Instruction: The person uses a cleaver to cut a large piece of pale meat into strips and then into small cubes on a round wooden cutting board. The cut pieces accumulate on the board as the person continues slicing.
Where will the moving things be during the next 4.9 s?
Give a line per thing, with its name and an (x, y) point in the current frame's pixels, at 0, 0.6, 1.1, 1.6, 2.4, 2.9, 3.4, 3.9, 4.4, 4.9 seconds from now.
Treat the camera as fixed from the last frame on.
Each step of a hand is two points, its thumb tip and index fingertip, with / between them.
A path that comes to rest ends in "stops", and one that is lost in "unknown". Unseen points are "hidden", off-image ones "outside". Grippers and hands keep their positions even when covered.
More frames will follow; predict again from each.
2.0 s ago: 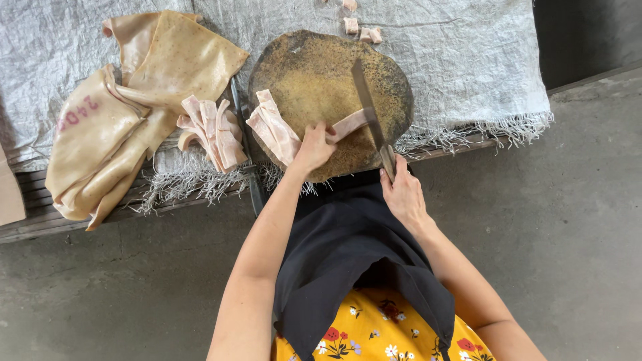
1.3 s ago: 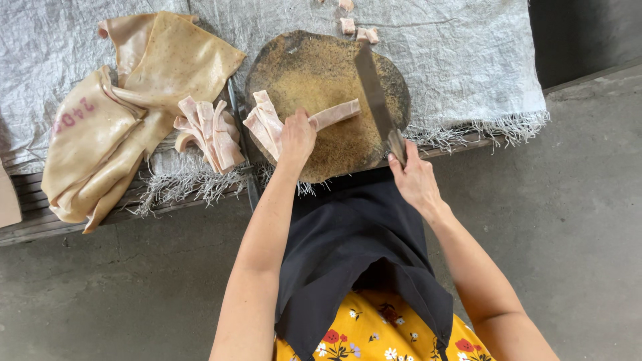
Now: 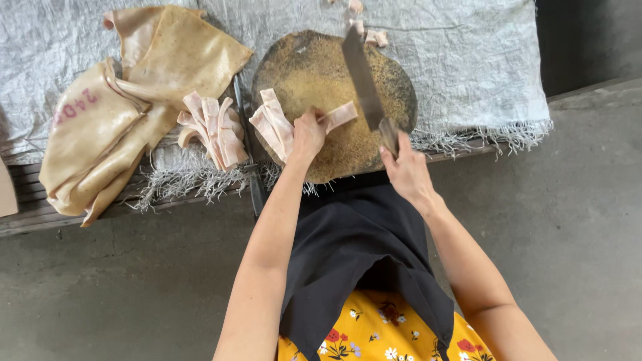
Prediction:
steel cleaver: (365, 87) (360, 93) (342, 99) (336, 93) (325, 122) (379, 107) (375, 92) (362, 95) (353, 102) (351, 82)
pale meat strip: hidden hidden hidden hidden (278, 126) (325, 91) (340, 119) (335, 122) (339, 119) (341, 116)
pile of meat cubes: hidden hidden (360, 94) (360, 94) (360, 94) (390, 82) (379, 91) stops
left hand: (325, 118)/(320, 115) (326, 113)/(325, 106) (324, 111)/(322, 107) (319, 110)/(316, 101) (296, 144)/(276, 139) (321, 118)/(318, 109) (320, 127)/(310, 125) (320, 129)/(312, 127) (325, 124)/(318, 123) (327, 122)/(319, 119)
right hand: (383, 148)/(394, 130) (380, 149)/(389, 136) (365, 160)/(376, 148) (360, 158)/(371, 140) (355, 168)/(364, 155) (390, 162)/(401, 149) (389, 149)/(402, 133) (382, 146)/(392, 139) (370, 152)/(383, 143) (367, 150)/(379, 136)

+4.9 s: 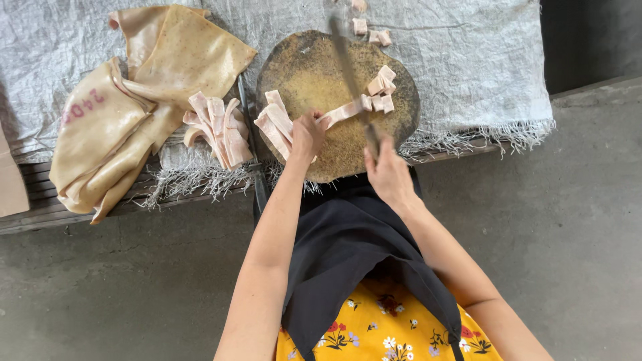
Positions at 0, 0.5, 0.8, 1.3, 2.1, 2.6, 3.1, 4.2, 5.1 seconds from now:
steel cleaver: (351, 80) (382, 59) (341, 99) (331, 103) (335, 121) (382, 98) (373, 59) (356, 84) (344, 67)
pale meat strip: hidden hidden hidden hidden hidden (337, 104) (329, 107) stops
pile of meat cubes: (380, 90) (380, 90) (380, 90) (380, 90) (380, 90) (403, 89) (376, 87) stops
left hand: (328, 119)/(319, 117) (330, 115)/(324, 112) (328, 115)/(324, 114) (318, 109)/(317, 106) (279, 115)/(265, 104) (321, 103)/(315, 81) (305, 117)/(300, 111) (312, 113)/(309, 108) (316, 113)/(312, 109)
right hand: (367, 148)/(380, 134) (383, 141)/(396, 125) (363, 159)/(375, 151) (357, 158)/(369, 144) (367, 171)/(375, 163) (390, 156)/(398, 153) (387, 139)/(400, 125) (378, 141)/(384, 133) (359, 146)/(369, 131)

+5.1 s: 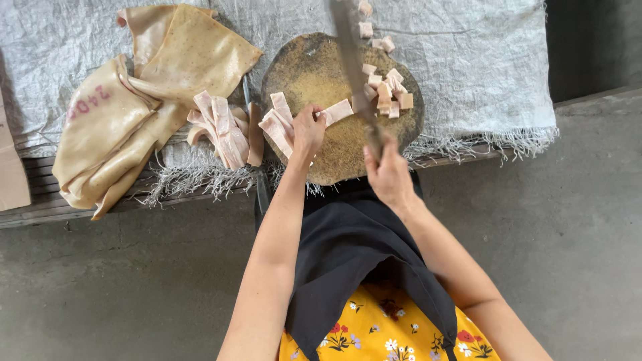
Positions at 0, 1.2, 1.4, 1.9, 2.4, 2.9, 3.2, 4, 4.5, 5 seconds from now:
steel cleaver: (354, 70) (333, 109) (331, 124) (377, 106) (377, 104) (374, 102) (375, 57) (365, 58) (348, 113) (332, 66)
pale meat strip: hidden hidden hidden (286, 139) (317, 123) (332, 112) (333, 113) (333, 111) (329, 114) (323, 117)
left hand: (323, 114)/(319, 111) (269, 92)/(261, 78) (280, 109)/(265, 93) (281, 123)/(268, 116) (313, 124)/(309, 115) (312, 118)/(303, 114) (313, 121)/(306, 117) (308, 123)/(308, 113) stops
right hand: (366, 149)/(377, 134) (362, 165)/(372, 150) (362, 173)/(368, 159) (391, 161)/(401, 154) (389, 160)/(400, 154) (390, 152)/(400, 144) (379, 145)/(391, 133) (380, 138)/(391, 124) (372, 168)/(385, 156) (354, 123)/(366, 111)

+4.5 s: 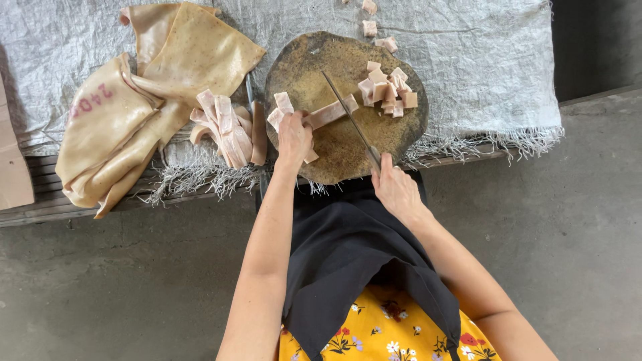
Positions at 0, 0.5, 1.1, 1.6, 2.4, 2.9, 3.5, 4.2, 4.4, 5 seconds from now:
steel cleaver: (348, 113) (332, 66) (364, 55) (372, 59) (367, 61) (354, 63) (349, 93) (366, 110) (375, 103) (367, 69)
pale meat strip: hidden hidden hidden hidden hidden hidden hidden (294, 140) (326, 118) (329, 109)
left hand: (305, 122)/(307, 113) (305, 125)/(307, 112) (313, 121)/(310, 114) (318, 118)/(312, 112) (321, 114)/(317, 109) (325, 109)/(318, 101) (320, 114)/(318, 101) (294, 128)/(281, 124) (321, 113)/(307, 107) (312, 117)/(303, 114)
right hand: (373, 169)/(386, 156) (355, 123)/(367, 110) (369, 143)/(381, 131) (383, 139)/(396, 124) (366, 144)/(377, 135) (373, 146)/(385, 128) (367, 146)/(375, 150) (388, 160)/(397, 153) (388, 158)/(396, 156) (387, 149)/(399, 135)

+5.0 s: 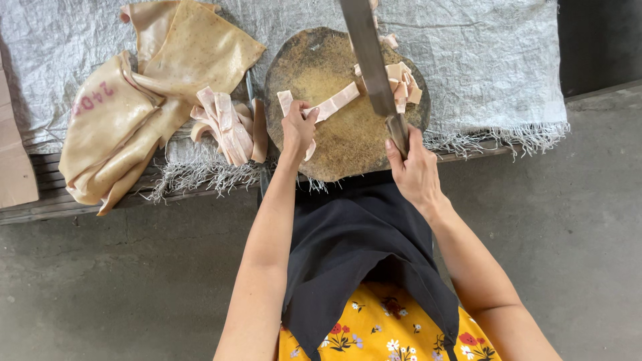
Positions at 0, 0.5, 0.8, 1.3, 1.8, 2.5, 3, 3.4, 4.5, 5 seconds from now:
steel cleaver: (370, 62) (365, 85) (348, 77) (386, 53) (349, 69) (358, 90) (352, 113) (402, 91) (362, 76) (343, 97)
pale meat strip: (295, 122) (295, 122) (295, 122) (295, 122) (295, 122) (295, 122) (299, 119) (298, 135) (325, 114) (318, 121)
left hand: (316, 112)/(307, 109) (310, 112)/(306, 108) (317, 114)/(313, 111) (322, 113)/(320, 109) (323, 110)/(326, 111) (315, 119)/(311, 101) (322, 144)/(316, 138) (306, 95)/(300, 71) (304, 122)/(299, 118) (303, 128)/(298, 123)
right hand: (390, 144)/(403, 129) (387, 144)/(395, 138) (370, 145)/(381, 137) (384, 139)/(396, 125) (374, 147)/(386, 133) (376, 148)/(382, 150) (375, 168)/(384, 161) (397, 164)/(404, 157) (383, 148)/(394, 132) (369, 149)/(380, 143)

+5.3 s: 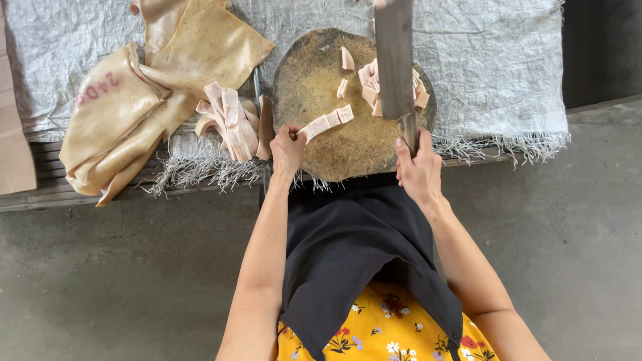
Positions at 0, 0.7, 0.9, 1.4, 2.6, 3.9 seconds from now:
steel cleaver: (396, 62) (358, 95) (384, 64) (344, 100) (330, 109) (436, 38)
pile of meat cubes: (388, 86) (388, 86) (388, 86) (388, 86) (388, 86) (425, 11)
left hand: (303, 133)/(299, 128) (306, 128)/(303, 123) (312, 124)/(309, 122) (311, 124)/(306, 120) (312, 113)/(308, 109) (372, 49)/(356, 11)
right hand: (397, 142)/(405, 137) (378, 147)/(388, 139) (396, 133)/(407, 122) (366, 152)/(377, 145) (354, 161)/(367, 150) (420, 106)/(426, 101)

